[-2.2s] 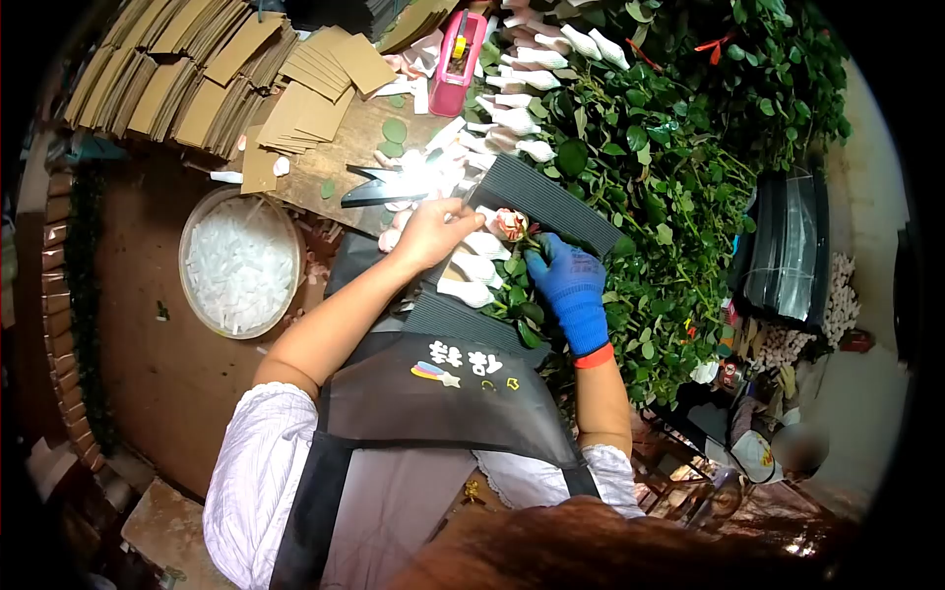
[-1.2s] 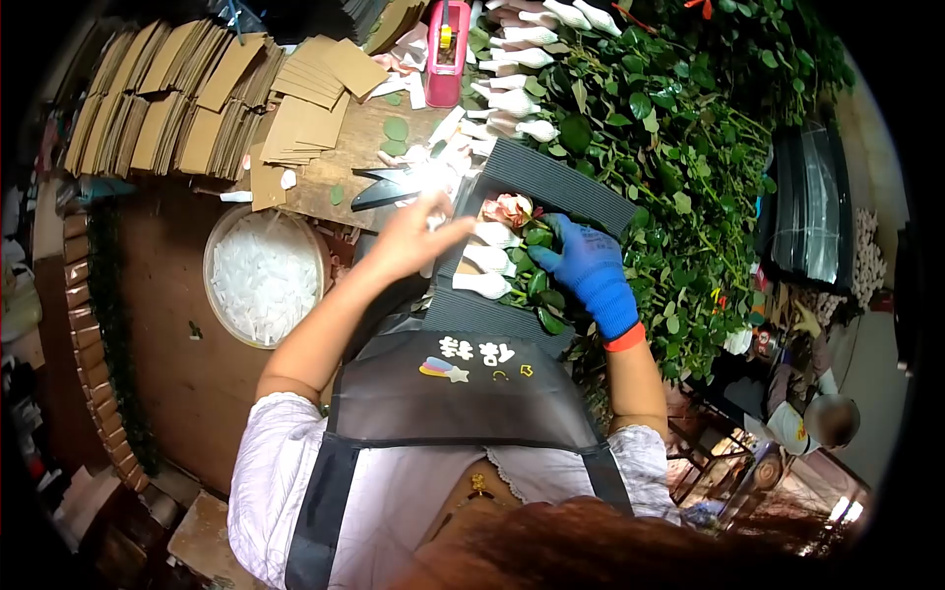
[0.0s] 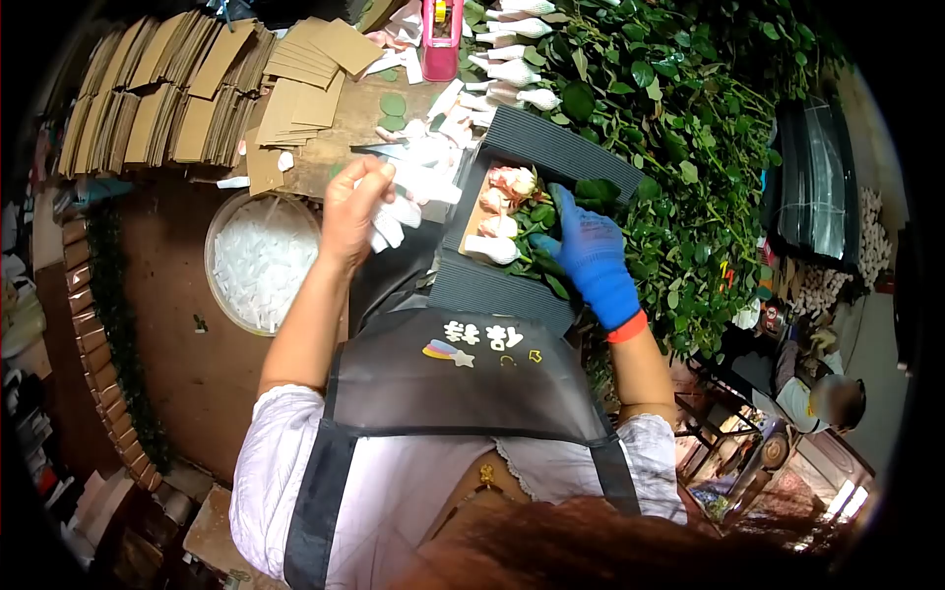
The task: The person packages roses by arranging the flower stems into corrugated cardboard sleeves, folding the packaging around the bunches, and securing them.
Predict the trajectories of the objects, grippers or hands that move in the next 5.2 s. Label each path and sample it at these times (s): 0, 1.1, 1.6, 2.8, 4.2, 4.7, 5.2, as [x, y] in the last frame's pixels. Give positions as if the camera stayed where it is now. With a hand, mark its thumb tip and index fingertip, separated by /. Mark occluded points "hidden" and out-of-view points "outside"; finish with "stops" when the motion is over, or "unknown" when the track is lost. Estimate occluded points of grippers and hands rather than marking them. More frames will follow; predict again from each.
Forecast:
white net bud sleeves: [393, 220] [227, 247] hidden hidden hidden hidden hidden
left hand: [393, 177]/[390, 194] [322, 237]/[303, 211] [466, 246]/[487, 182] [496, 243]/[492, 190] [510, 203]/[496, 178] [510, 207]/[492, 188] [509, 206]/[493, 180]
right hand: [538, 242]/[557, 187] [519, 260]/[523, 257] [517, 264]/[520, 258] [521, 228]/[531, 219] [531, 218]/[541, 206] [534, 185]/[541, 183] [525, 199]/[531, 181]

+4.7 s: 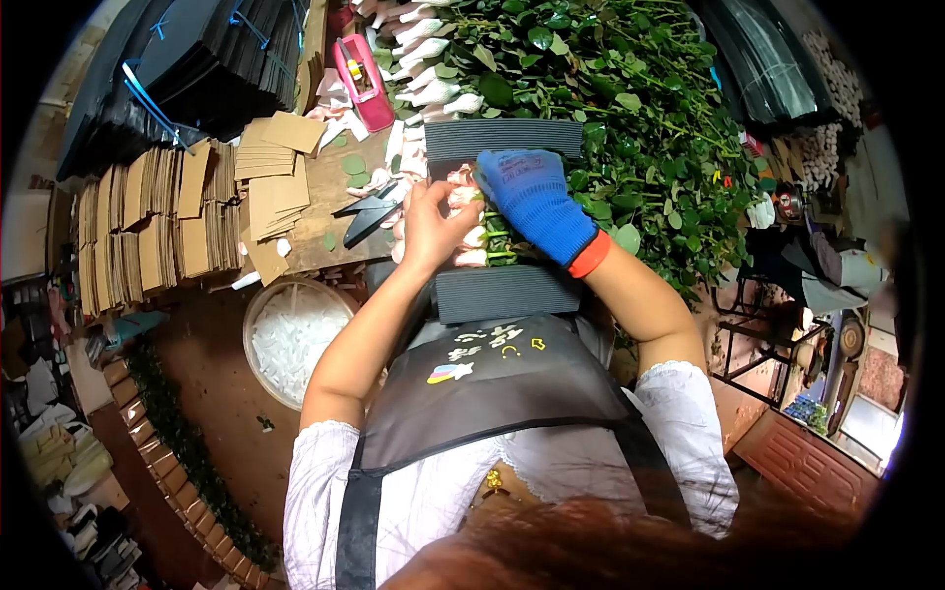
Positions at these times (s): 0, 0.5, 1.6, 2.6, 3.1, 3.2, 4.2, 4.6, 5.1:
black corrugated wrapper: [506, 221] [506, 221] [506, 221] [506, 221] [501, 207] [503, 203] [501, 200] [496, 202] [492, 204]
small brown cardboard divider: [286, 187] [286, 187] [453, 147] [484, 216] [488, 193] [490, 191] hidden hidden hidden
black stapler: [369, 215] [369, 215] [369, 215] [369, 215] [369, 215] [369, 215] [369, 215] [375, 205] [400, 220]
left hand: [478, 207]/[457, 198] [478, 207]/[457, 192] [427, 198]/[427, 211] [477, 257]/[478, 185] [473, 215]/[478, 179] [472, 203]/[476, 173] [479, 259]/[487, 226] [385, 214]/[357, 194] [402, 253]/[398, 226]
right hand: [488, 180]/[494, 175] [485, 194]/[483, 177] [514, 213]/[509, 173] [514, 264]/[538, 272] [512, 269]/[514, 210] [503, 234]/[509, 191] [511, 210]/[492, 201] [517, 236]/[490, 206] [518, 238]/[490, 205]

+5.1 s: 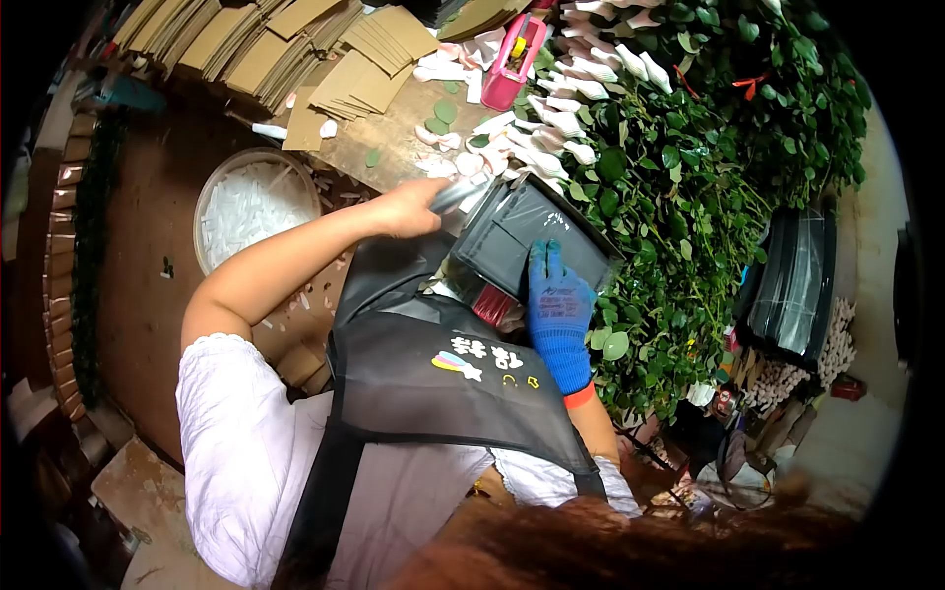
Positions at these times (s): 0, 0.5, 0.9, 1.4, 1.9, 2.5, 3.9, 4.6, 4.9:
black corrugated wrapper: [534, 240] [533, 242] [530, 243] [526, 238] [527, 239] [564, 254] [547, 256] [537, 251] [537, 251]
black stapler: [458, 193] [478, 216] [445, 218] [458, 210] [471, 174] [462, 185] [569, 330] [469, 202] [453, 163]
left hand: [441, 222]/[453, 197] [449, 235]/[449, 209] [417, 251]/[417, 210] [425, 232]/[423, 224] [460, 154]/[464, 147] [454, 214]/[452, 164] [546, 296]/[585, 276] [486, 230]/[488, 179] [461, 176]/[473, 141]
right hand: [543, 285]/[543, 244] [543, 289]/[545, 243] [544, 288]/[543, 243] [544, 284]/[543, 242] [542, 286]/[544, 244] [469, 318]/[529, 243] [558, 359]/[586, 335] [561, 344]/[569, 340] [656, 364]/[656, 358]

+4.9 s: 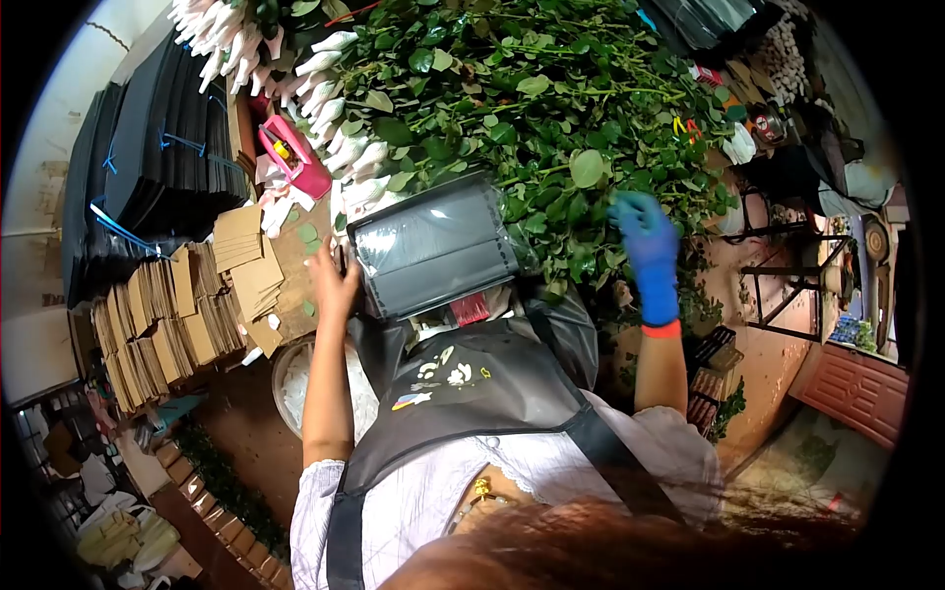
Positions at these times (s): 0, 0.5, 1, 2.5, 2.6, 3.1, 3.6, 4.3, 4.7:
black corrugated wrapper: [433, 245] [433, 242] [413, 234] [426, 250] [427, 249] [427, 255] [427, 255] [427, 255] [438, 252]
black stapler: [338, 260] [346, 282] stops
strip of clear tape: hidden hidden hidden hidden hidden [293, 161] [330, 237] [361, 181] [502, 234]
left hand: [350, 260]/[327, 236] [523, 206]/[516, 195] [529, 264]/[545, 204] [393, 249]/[382, 267] [394, 259]/[376, 281] [293, 165]/[291, 176] [322, 234]/[335, 232] [347, 159]/[349, 158] [494, 176]/[507, 134]
right hand: [622, 202]/[619, 194] [545, 245]/[540, 229] [586, 222]/[562, 214] [490, 271]/[477, 282] [490, 273]/[478, 281] [402, 185]/[386, 159] [328, 232]/[329, 229] [385, 191]/[386, 207] [520, 285]/[515, 284]

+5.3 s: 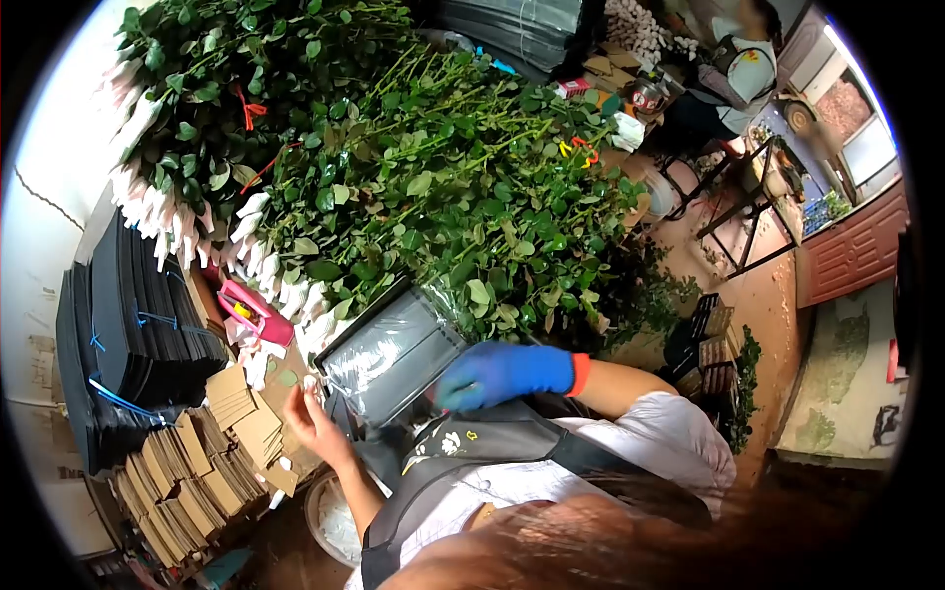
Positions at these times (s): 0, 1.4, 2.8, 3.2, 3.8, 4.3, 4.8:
black corrugated wrapper: [391, 354] [714, 336] [417, 554] [487, 542] [471, 572] hidden hidden
bunch of pink roses: hidden [720, 349] outside outside outside hidden hidden
left hand: [310, 394]/[301, 384] [613, 438]/[668, 350] outside [509, 580]/[507, 573] [457, 484]/[456, 481] [350, 474]/[340, 472] [477, 343]/[455, 333]
right hand: [450, 410]/[444, 398] [714, 280]/[691, 281] [364, 542]/[330, 544] [369, 489]/[340, 487] [374, 471]/[348, 470] [472, 319]/[459, 289] [586, 297]/[606, 262]

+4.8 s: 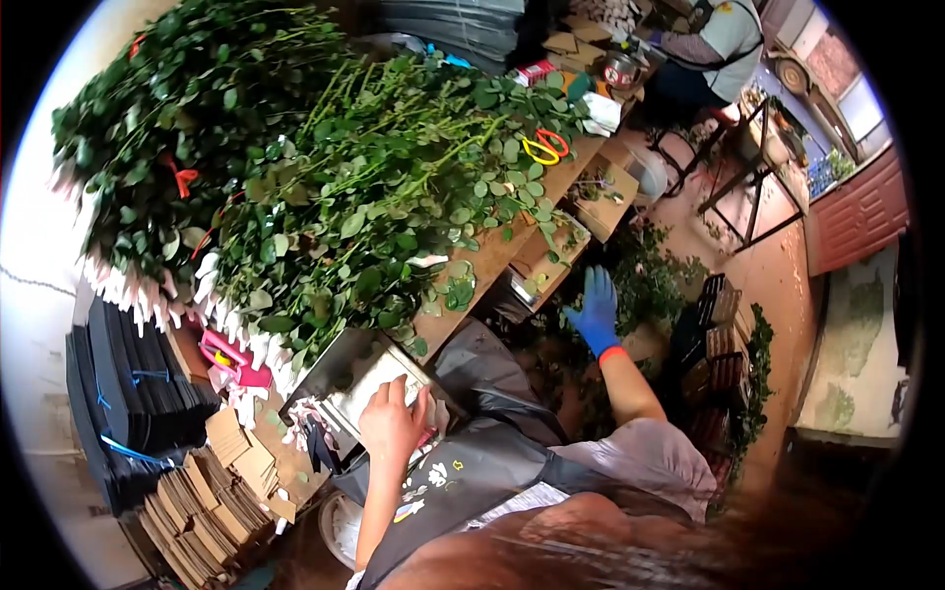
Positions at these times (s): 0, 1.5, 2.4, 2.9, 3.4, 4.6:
brown corrugated wrapper: hidden [517, 252] [345, 418] [344, 403] [333, 405] [304, 425]
left hand: [426, 389]/[403, 379] [477, 310]/[472, 299] [323, 444]/[336, 463] [384, 418]/[349, 382] [380, 419]/[346, 382] [280, 460]/[244, 463]
right hand: [566, 309]/[585, 269] [606, 197]/[556, 166] [306, 386]/[304, 367] [297, 401]/[263, 387] [320, 455]/[282, 434] [352, 471]/[327, 462]

